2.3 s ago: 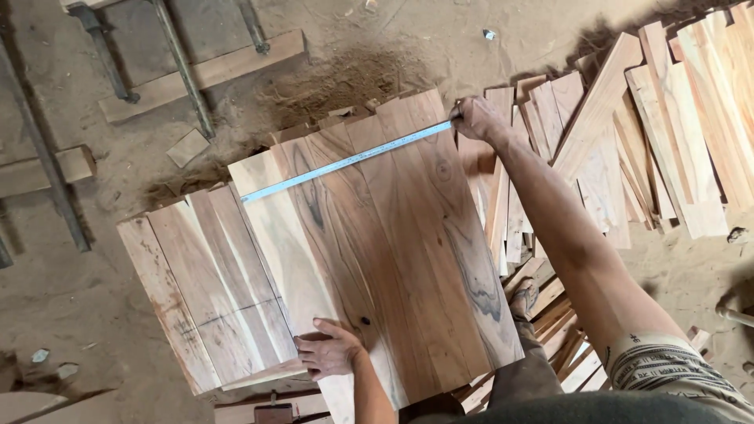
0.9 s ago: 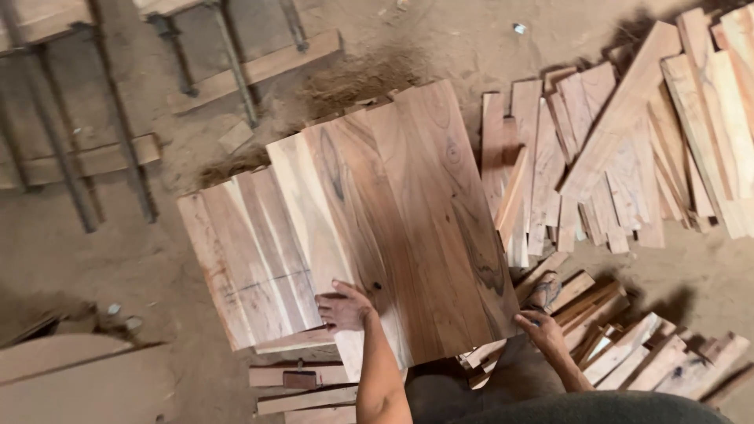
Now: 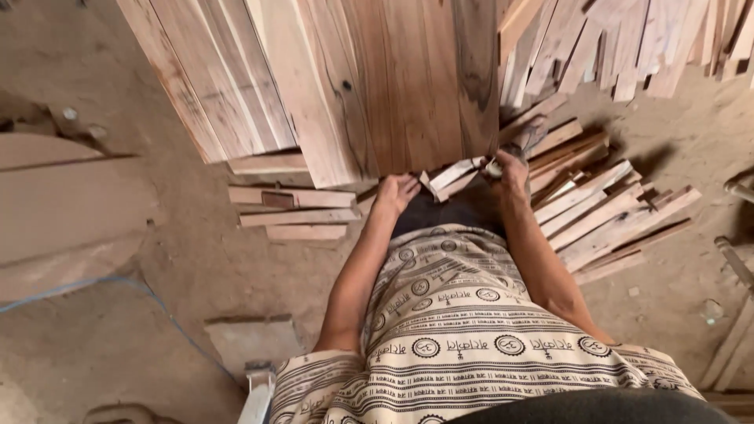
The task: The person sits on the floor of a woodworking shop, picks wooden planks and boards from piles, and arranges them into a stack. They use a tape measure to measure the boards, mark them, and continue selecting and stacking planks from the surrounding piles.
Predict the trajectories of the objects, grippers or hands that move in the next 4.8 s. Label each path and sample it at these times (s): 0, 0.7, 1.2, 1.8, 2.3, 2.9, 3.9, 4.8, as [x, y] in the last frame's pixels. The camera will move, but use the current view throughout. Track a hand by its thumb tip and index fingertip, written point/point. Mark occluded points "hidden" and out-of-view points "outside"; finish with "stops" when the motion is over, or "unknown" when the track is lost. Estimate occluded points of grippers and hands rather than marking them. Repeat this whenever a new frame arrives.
blue tape measure: [492, 168] [445, 174] [454, 175] [442, 177] [438, 175] [448, 177] [497, 156] [501, 143]
plank with dark swirled grain: [477, 65] [477, 65] [477, 65] [477, 65] [477, 65] [477, 65] [472, 36] outside
set of side-by-side wooden planks: [359, 77] [346, 17] [344, 17] [374, 87] [348, 7] [346, 20] [345, 17] [354, 11]
left hand: [412, 163]/[416, 159] [412, 146]/[421, 148] [414, 151]/[421, 153] [378, 166]/[379, 164] [334, 158]/[336, 160] [351, 160]/[292, 165] [345, 162]/[302, 157] [336, 157]/[307, 143]
right hand: [493, 140]/[487, 140] [431, 147]/[430, 154] [439, 143]/[438, 151] [424, 159]/[418, 160] [414, 155]/[413, 157] [432, 158]/[429, 161] [481, 149]/[496, 129] [487, 123]/[491, 124]

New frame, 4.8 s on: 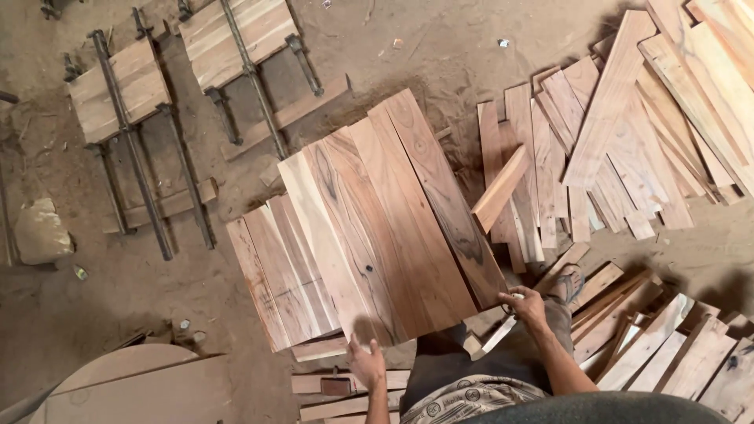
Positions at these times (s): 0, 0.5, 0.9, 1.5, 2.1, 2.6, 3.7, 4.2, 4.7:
blue tape measure: [514, 303] [517, 316] [520, 328] [525, 345] [512, 334] [508, 337] [531, 293] stops
plank with dark swirled grain: [445, 198] [537, 266] [542, 155] [450, 213] [468, 241] [464, 249] [444, 243] stops
set of side-by-side wooden planks: [371, 230] [379, 261] stops
left hand: [373, 336]/[348, 327] [534, 242]/[559, 233] [540, 200]/[517, 167] [459, 193]/[428, 170] [478, 238]/[482, 216] [466, 236]/[454, 215] [354, 341]/[349, 340] [356, 349]/[350, 345] [357, 351]/[352, 344]
right hand: [493, 288]/[501, 288] [635, 358]/[650, 346] [579, 324]/[586, 309] [509, 317]/[507, 319] [503, 308]/[501, 311] [499, 309]/[496, 317] [523, 293]/[523, 289] [525, 297]/[524, 294] [529, 295]/[521, 295]

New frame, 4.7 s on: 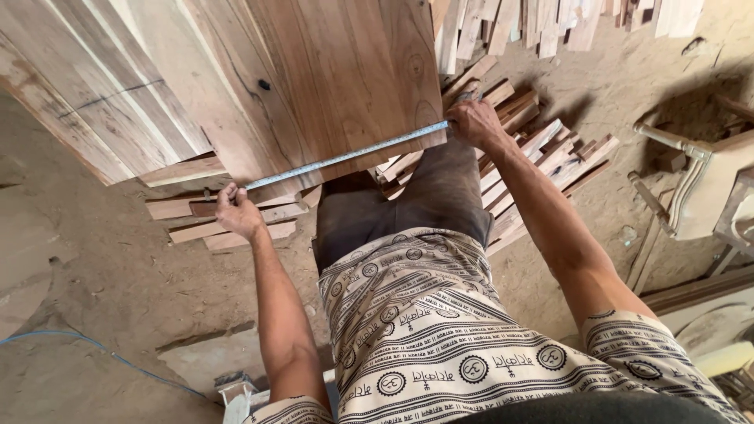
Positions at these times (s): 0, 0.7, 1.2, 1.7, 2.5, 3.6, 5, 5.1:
blue tape measure: [455, 124] [456, 121] [455, 123] [453, 118] [460, 72] hidden [395, 189] [396, 188]
plank with dark swirled grain: [415, 61] [415, 61] [415, 61] [415, 61] [415, 61] outside [425, 69] [425, 69]
set of side-by-side wooden planks: [283, 77] [283, 77] [283, 77] [283, 77] [283, 77] outside [307, 97] [308, 94]
left hand: [239, 186]/[231, 177] [242, 184]/[233, 177] [240, 180]/[232, 175] [233, 170]/[229, 168] [188, 134]/[175, 132] [167, 10]/outside [246, 200]/[290, 151] [251, 199]/[297, 153]
right hand: [453, 121]/[443, 119] [455, 120]/[446, 116] [446, 123]/[444, 116] [441, 118]/[436, 97] [433, 74]/[438, 65] outside [374, 176]/[373, 170] [375, 175]/[374, 171]

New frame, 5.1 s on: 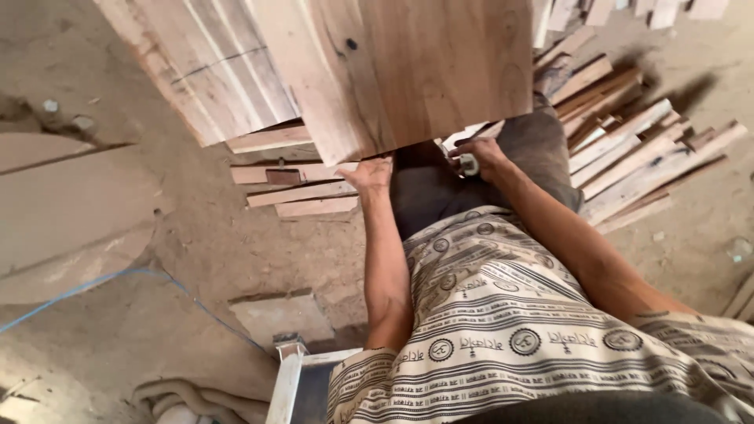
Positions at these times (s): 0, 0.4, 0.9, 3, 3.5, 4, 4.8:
blue tape measure: [467, 164] [451, 161] [445, 158] hidden hidden hidden outside
set of side-by-side wooden planks: [386, 65] [381, 61] [380, 62] outside stops
left hand: [325, 166]/[371, 124] [356, 153]/[403, 121] [356, 148]/[406, 121] [466, 148]/[472, 138] [495, 144]/[495, 130] [474, 130]/[480, 129] [480, 82]/[437, 73]
right hand: [445, 150]/[444, 146] [435, 128]/[427, 133] [440, 128]/[431, 130] unknown

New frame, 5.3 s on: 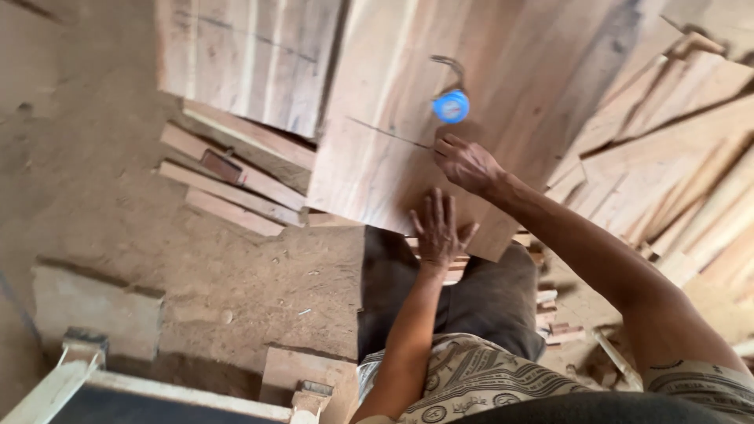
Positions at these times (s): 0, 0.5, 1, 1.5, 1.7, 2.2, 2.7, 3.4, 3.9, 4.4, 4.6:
small black marking crayon: [435, 148] [528, 182] [522, 200] [358, 104] [362, 135] [491, 162] [507, 252] hidden hidden hidden hidden
left hand: [478, 221]/[449, 191] [474, 229]/[439, 197] [478, 232]/[441, 197] [474, 229]/[453, 198] [482, 230]/[455, 198] [475, 230]/[444, 194] [490, 215]/[498, 178] [481, 211]/[488, 170] unknown
right hand: [445, 164]/[442, 158] [535, 192]/[529, 187] [525, 198]/[526, 201] [366, 127]/[361, 116] [369, 145]/[362, 139] [495, 168]/[492, 165] [513, 243]/[510, 238] [479, 193]/[477, 186] [474, 164]/[484, 148] [482, 162]/[486, 150] [502, 163]/[498, 157]

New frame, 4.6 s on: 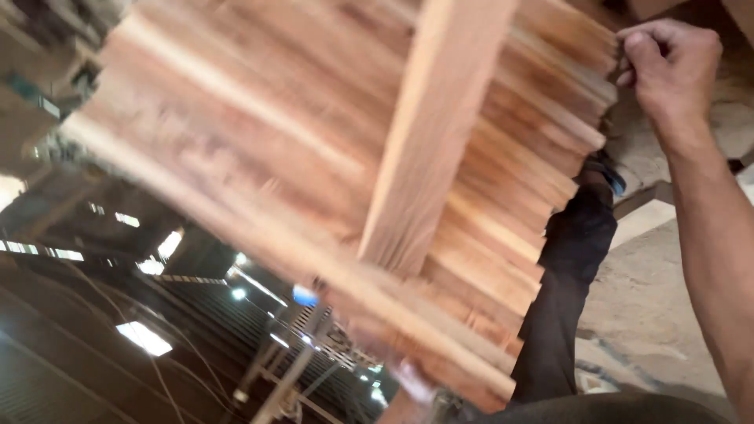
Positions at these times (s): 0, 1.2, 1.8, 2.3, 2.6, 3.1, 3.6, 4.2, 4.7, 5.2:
small black marking crayon: hidden hidden [461, 272] [445, 303] [442, 311] [440, 329] [434, 349] [428, 361] [444, 320] [460, 278]
left hand: [426, 358]/[362, 319] [413, 354]/[350, 318] [413, 358]/[350, 320] [412, 360]/[348, 321] [414, 358]/[350, 320] [415, 355]/[352, 319] [415, 356]/[353, 319] [416, 348]/[355, 315] [410, 349]/[350, 314] [409, 354]/[348, 316]
right hand: [622, 25]/[602, 24] [570, 230]/[574, 212] [458, 286]/[451, 264] [447, 315]/[432, 283] [445, 327]/[430, 294] [445, 342]/[432, 313] [440, 364]/[424, 328] [439, 370]/[419, 346] [439, 326]/[438, 313] [455, 285]/[444, 247]

